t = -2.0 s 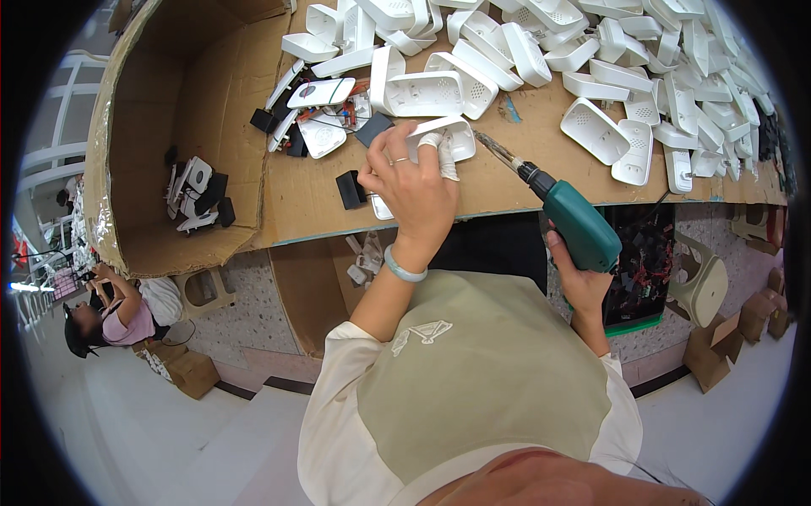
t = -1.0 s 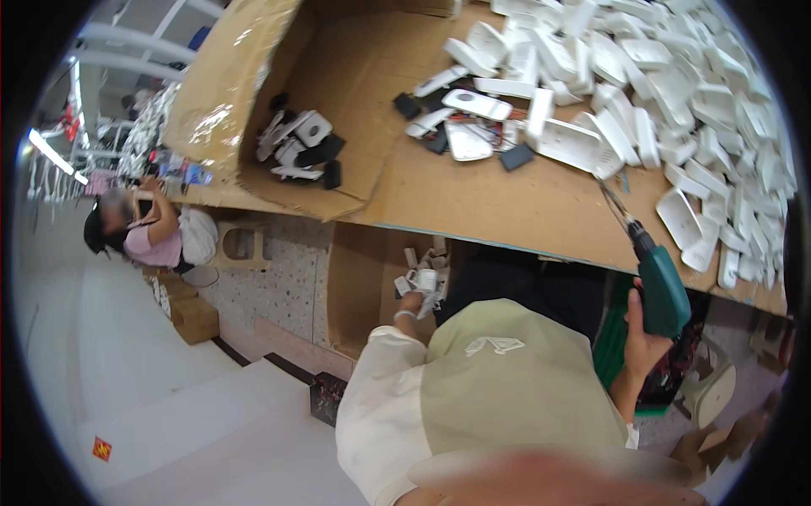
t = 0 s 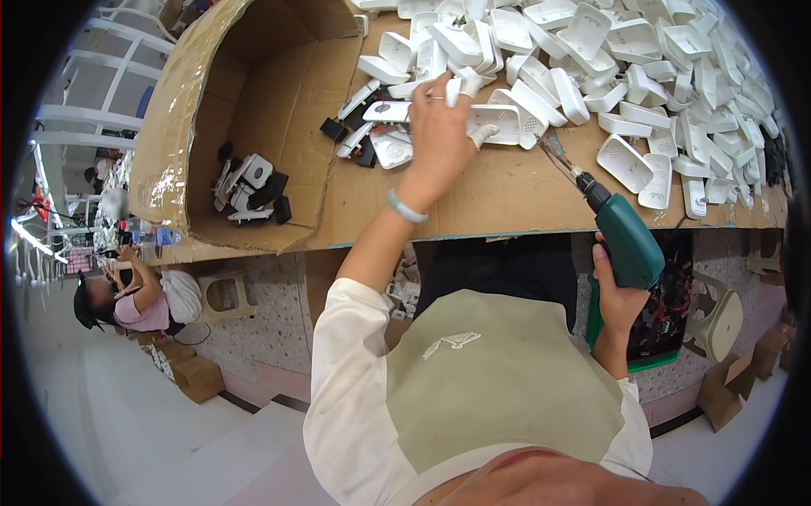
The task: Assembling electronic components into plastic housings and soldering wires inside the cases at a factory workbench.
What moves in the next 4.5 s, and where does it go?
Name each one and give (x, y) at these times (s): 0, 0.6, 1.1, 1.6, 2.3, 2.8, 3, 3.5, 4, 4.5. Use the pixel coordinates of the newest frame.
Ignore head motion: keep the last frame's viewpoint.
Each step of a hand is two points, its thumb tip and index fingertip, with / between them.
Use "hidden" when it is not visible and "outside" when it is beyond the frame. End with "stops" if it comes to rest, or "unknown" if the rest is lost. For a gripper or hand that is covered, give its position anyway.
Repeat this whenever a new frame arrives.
green soldering gun: (626, 238) (631, 241) (639, 248) (638, 244) (620, 241) (614, 244) (604, 252) (575, 252) (571, 248) (569, 248)
white plastic housing: (492, 124) (512, 175) stops
white plastic housing: (464, 86) (456, 105) (488, 138) stops
white plastic housing: (517, 116) (515, 120) (550, 147) stops
white wired cover with black battery box: (390, 113) (390, 113) (405, 112) (362, 124) (410, 187) (429, 218) (443, 215) (447, 221) hidden hidden
left hand: (486, 120)/(466, 95) (443, 126)/(434, 99) (425, 118)/(401, 94) (336, 108)/(348, 107) (447, 187)/(430, 163) (445, 203)/(441, 195) (483, 202)/(481, 191) (491, 206)/(484, 196) stops
right hand: (596, 246)/(607, 229) (598, 248)/(610, 233) (607, 252)/(617, 236) (605, 253)/(616, 234) (592, 250)/(604, 240) (586, 255)/(600, 243) (585, 261)/(595, 251) (569, 264)/(575, 247) stops

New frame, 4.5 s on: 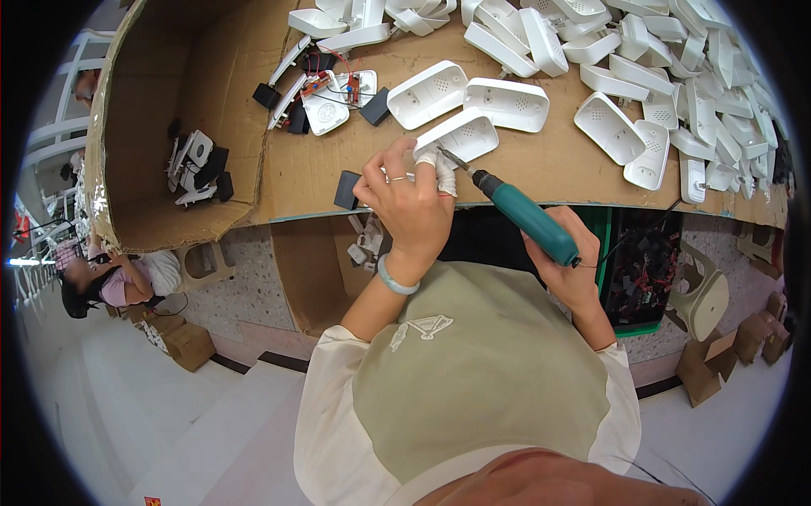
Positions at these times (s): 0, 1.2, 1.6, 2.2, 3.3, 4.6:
green soldering gun: (532, 221) (569, 237) (573, 237) (544, 220) (528, 218) (550, 224)
white wired cover with black battery box: hidden (401, 186) (401, 185) (374, 196) stops
left hand: (436, 172)/(428, 163) (437, 207)/(434, 193) (444, 207)/(448, 194) (435, 159)/(425, 153) (431, 161)/(423, 162) (434, 163)/(423, 160)
right hand: (529, 238)/(537, 221) (547, 248)/(559, 234) (548, 247)/(560, 234) (532, 234)/(542, 214) (526, 236)/(533, 214) (533, 239)/(544, 220)

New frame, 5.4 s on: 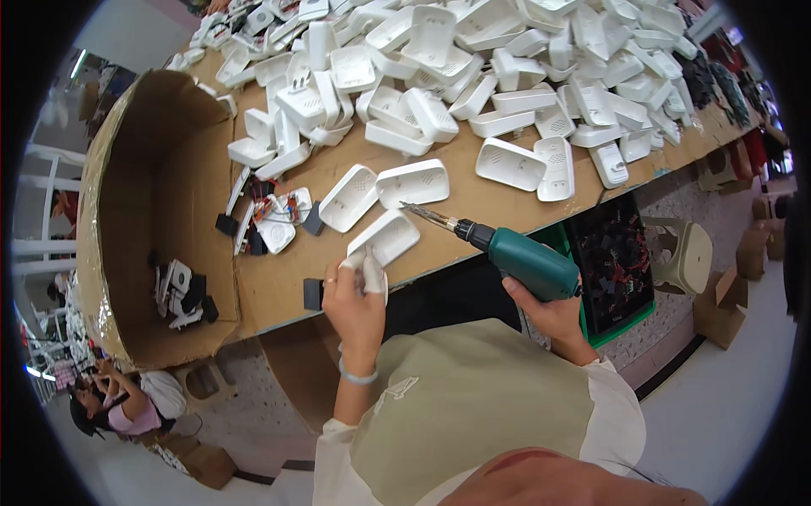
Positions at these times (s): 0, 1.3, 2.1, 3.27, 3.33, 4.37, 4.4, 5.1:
green soldering gun: (530, 262) (528, 250) (523, 254) (521, 257) (522, 261) (512, 260) (513, 260) (434, 253)
white wired cover with black battery box: (275, 228) hidden (312, 257) (235, 233) (236, 236) (242, 278) stops
white wired cover with black battery box: (295, 205) (292, 206) (274, 256) (225, 207) (222, 203) (305, 244) stops
left hand: (371, 260)/(363, 258) (296, 185)/(279, 188) (277, 248)/(277, 245) (176, 206)/(176, 202) (179, 209)/(179, 205) (345, 224)/(337, 219) (347, 224)/(339, 219) (340, 232)/(334, 224)
right hand: (504, 279)/(513, 261) (496, 276)/(503, 246) (492, 282)/(499, 254) (490, 286)/(495, 259) (489, 285)/(495, 258) (486, 285)/(489, 258) (486, 286)/(488, 257) (432, 270)/(435, 256)

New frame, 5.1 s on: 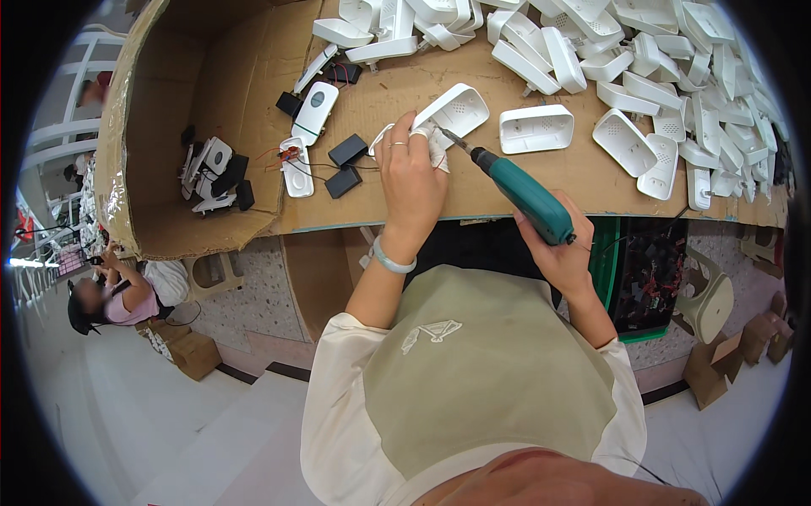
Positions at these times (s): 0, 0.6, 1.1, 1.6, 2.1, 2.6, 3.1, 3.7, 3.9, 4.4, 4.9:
green soldering gun: (530, 197) (526, 192) (527, 192) (524, 193) (550, 199) (563, 212) (544, 195) (523, 186) (523, 185) (521, 185) (541, 190)
left hand: (429, 142)/(425, 132) (431, 155)/(425, 134) (431, 141)/(426, 132) (429, 153)/(426, 134) (427, 153)/(426, 132) (440, 167)/(425, 144) (433, 142)/(425, 131) stops
right hand: (521, 214)/(531, 201) (522, 211)/(531, 201) (521, 211)/(529, 196) (523, 214)/(530, 198) (531, 216)/(542, 204) (541, 225)/(553, 214) (528, 212)/(539, 201) (517, 206)/(526, 189) (518, 206)/(524, 188) (518, 204)/(527, 193) (525, 208)/(534, 196)

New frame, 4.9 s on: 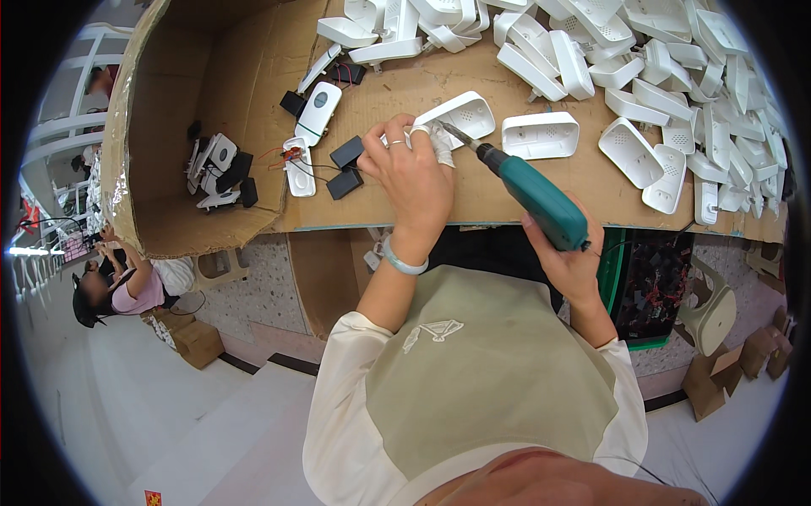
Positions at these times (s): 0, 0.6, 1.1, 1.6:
green soldering gun: (542, 200) (590, 232) (603, 244) (640, 258)
white plastic housing: (455, 121) (451, 141) (376, 258) hidden
white wired cover with black battery box: (397, 144) (393, 148) (371, 274) hidden
left hand: (433, 147)/(422, 138) (432, 162)/(419, 158) (362, 267)/(367, 264) (390, 275)/(388, 280)
right hand: (525, 217)/(535, 206) (556, 244)/(568, 229) (567, 260)/(584, 233) (598, 259)/(620, 238)

